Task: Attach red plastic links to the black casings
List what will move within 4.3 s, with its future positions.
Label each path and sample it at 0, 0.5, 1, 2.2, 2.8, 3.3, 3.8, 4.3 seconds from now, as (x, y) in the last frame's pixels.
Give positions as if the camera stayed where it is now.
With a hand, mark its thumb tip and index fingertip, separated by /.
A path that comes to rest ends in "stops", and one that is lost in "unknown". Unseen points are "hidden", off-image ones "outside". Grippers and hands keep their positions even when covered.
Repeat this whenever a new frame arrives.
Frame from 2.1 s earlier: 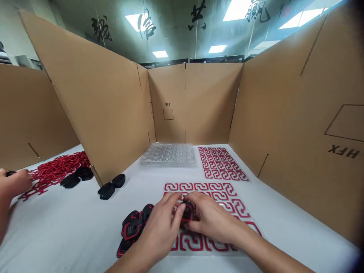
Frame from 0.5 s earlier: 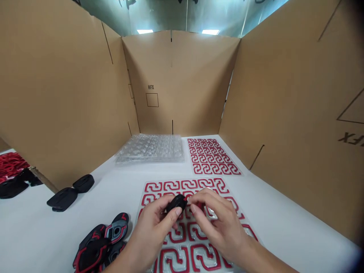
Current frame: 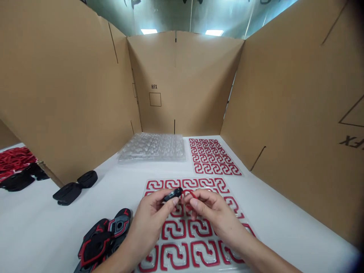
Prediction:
black plastic casing: (173, 195) (174, 198) (173, 199) (181, 200) (178, 204) (177, 205) (178, 203) (175, 206)
red plastic link: (188, 194) (184, 204) (184, 204) (191, 197) (190, 208) (193, 206) (190, 216) (188, 209)
left hand: (180, 199)/(184, 193) (180, 198)/(183, 193) (182, 205)/(183, 197) (179, 197)/(183, 189) (180, 207)/(183, 204) (184, 203)/(179, 204) (183, 204)/(186, 202) (187, 213)/(183, 197)
right hand: (190, 199)/(187, 206) (186, 210)/(191, 221) (191, 210)/(191, 219) (197, 199)/(196, 209) (192, 214)/(196, 222) (198, 199)/(200, 215) (189, 223)/(193, 228) (194, 210)/(190, 214)

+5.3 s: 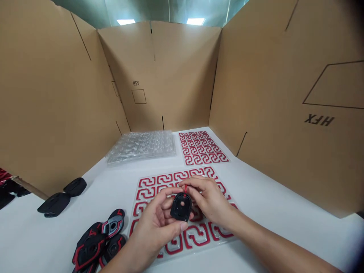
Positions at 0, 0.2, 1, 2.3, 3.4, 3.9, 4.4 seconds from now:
black plastic casing: (181, 207) (181, 208) (177, 202) (177, 195) (163, 191) (165, 189) (167, 189)
red plastic link: (185, 190) (184, 190) (177, 191) (181, 181) (174, 195) (175, 192) (176, 190)
left hand: (189, 225)/(183, 194) (191, 225)/(181, 195) (183, 214)/(172, 192) (183, 209)/(175, 185) (170, 188)/(175, 184) (171, 192)/(178, 186) (170, 190)/(175, 183)
right hand: (187, 187)/(177, 188) (185, 189)/(176, 194) (178, 200)/(171, 197) (178, 193)/(181, 185) (178, 199)/(177, 205) (179, 196)/(178, 203) (182, 193)/(178, 202)

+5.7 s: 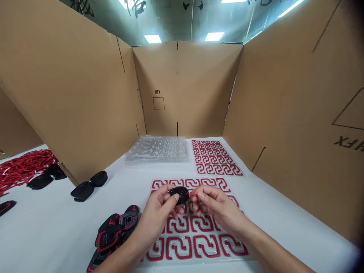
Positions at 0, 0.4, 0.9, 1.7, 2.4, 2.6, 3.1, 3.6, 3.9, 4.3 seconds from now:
black plastic casing: (179, 195) (186, 207) (180, 208) (178, 206) (178, 204) (178, 203) (180, 205) (182, 208) (181, 206) (179, 204)
red plastic link: (193, 194) (196, 200) (191, 197) (192, 200) (190, 199) (190, 197) (190, 198) (195, 197) (195, 198) (197, 202)
left hand: (183, 193)/(182, 191) (189, 202)/(187, 197) (189, 203)/(189, 201) (187, 200)/(185, 202) (185, 196)/(183, 196) (185, 197)/(184, 198) (185, 197)/(185, 197) (189, 202)/(188, 202) (188, 200)/(188, 199) (184, 200)/(185, 200)
right hand: (198, 192)/(195, 201) (198, 191)/(197, 205) (199, 194)/(196, 200) (199, 189)/(194, 194) (195, 196)/(194, 198) (196, 196)/(195, 197) (192, 200)/(188, 195) (190, 197)/(186, 209) (193, 195)/(185, 195) (195, 201)/(188, 200)

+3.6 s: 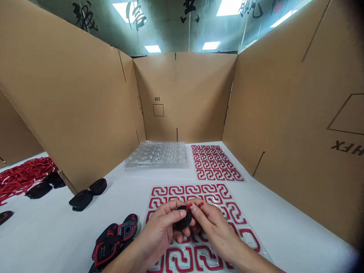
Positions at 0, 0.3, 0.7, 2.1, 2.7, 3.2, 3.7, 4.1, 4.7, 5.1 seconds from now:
black plastic casing: (182, 218) (180, 215) (178, 213) (179, 209) (177, 208) (177, 210) (173, 208) (178, 218) (173, 209) (176, 217)
red plastic link: (195, 206) (195, 206) (197, 211) (192, 203) (192, 213) (188, 217) (183, 211) (194, 214) (188, 208) (187, 220)
left hand: (188, 211)/(188, 210) (187, 208)/(188, 207) (184, 209)/(185, 208) (182, 202)/(183, 197) (180, 200)/(181, 200) (184, 202)/(185, 209) (178, 196)/(181, 201) (191, 211)/(189, 220) (182, 200)/(183, 207) (186, 208)/(184, 217)
right hand: (190, 205)/(186, 218) (193, 203)/(185, 203) (194, 210)/(188, 208) (193, 205)/(192, 209) (196, 199)/(192, 212) (184, 224)/(187, 211) (191, 215)/(186, 202) (196, 201)/(192, 200) (200, 196)/(194, 195) (187, 227)/(184, 216)

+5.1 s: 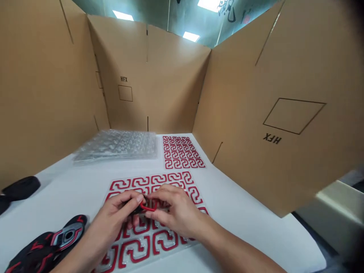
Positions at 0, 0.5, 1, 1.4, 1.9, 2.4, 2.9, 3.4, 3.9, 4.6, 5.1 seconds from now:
black plastic casing: (136, 207) (140, 202) (137, 200) (138, 202) (138, 202) (139, 201) (138, 201) (136, 197) (138, 191) (121, 178) (149, 206)
red plastic link: (148, 208) (182, 180) (184, 190) (207, 215) (204, 219) (206, 218) (206, 221) (206, 222) hidden hidden hidden
left hand: (147, 197)/(146, 206) (143, 195)/(147, 193) (146, 197)/(148, 191) (145, 199)/(148, 191) (144, 198)/(148, 190) (144, 198)/(146, 190) (144, 198)/(145, 191) (141, 195)/(144, 186) (140, 193)/(143, 180) (128, 182)/(126, 168) (154, 213)/(155, 203)
right hand: (147, 215)/(145, 205) (184, 164)/(189, 180) (183, 186)/(195, 202) (208, 217)/(205, 225) (208, 230)/(201, 231) (210, 232)/(204, 228) (213, 233)/(205, 224) (210, 244)/(208, 208) (188, 202)/(192, 209) (164, 204)/(162, 189) (164, 200)/(160, 189)

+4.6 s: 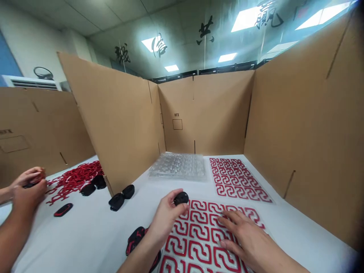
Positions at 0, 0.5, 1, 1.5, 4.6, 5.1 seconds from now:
black plastic casing: (181, 199) (206, 233) (157, 186) (129, 187) hidden hidden
clear tray of red links: (209, 239) (209, 239) (209, 239) (209, 239) (248, 192) (236, 178)
left hand: (188, 204)/(184, 190) (213, 243)/(211, 232) (159, 189)/(158, 180) (128, 185)/(128, 183) (223, 182)/(218, 177) unknown
right hand: (221, 238)/(215, 220) (220, 233)/(213, 219) (220, 227)/(215, 218) (220, 227)/(215, 219) (264, 191)/(264, 193) (247, 177)/(249, 174)

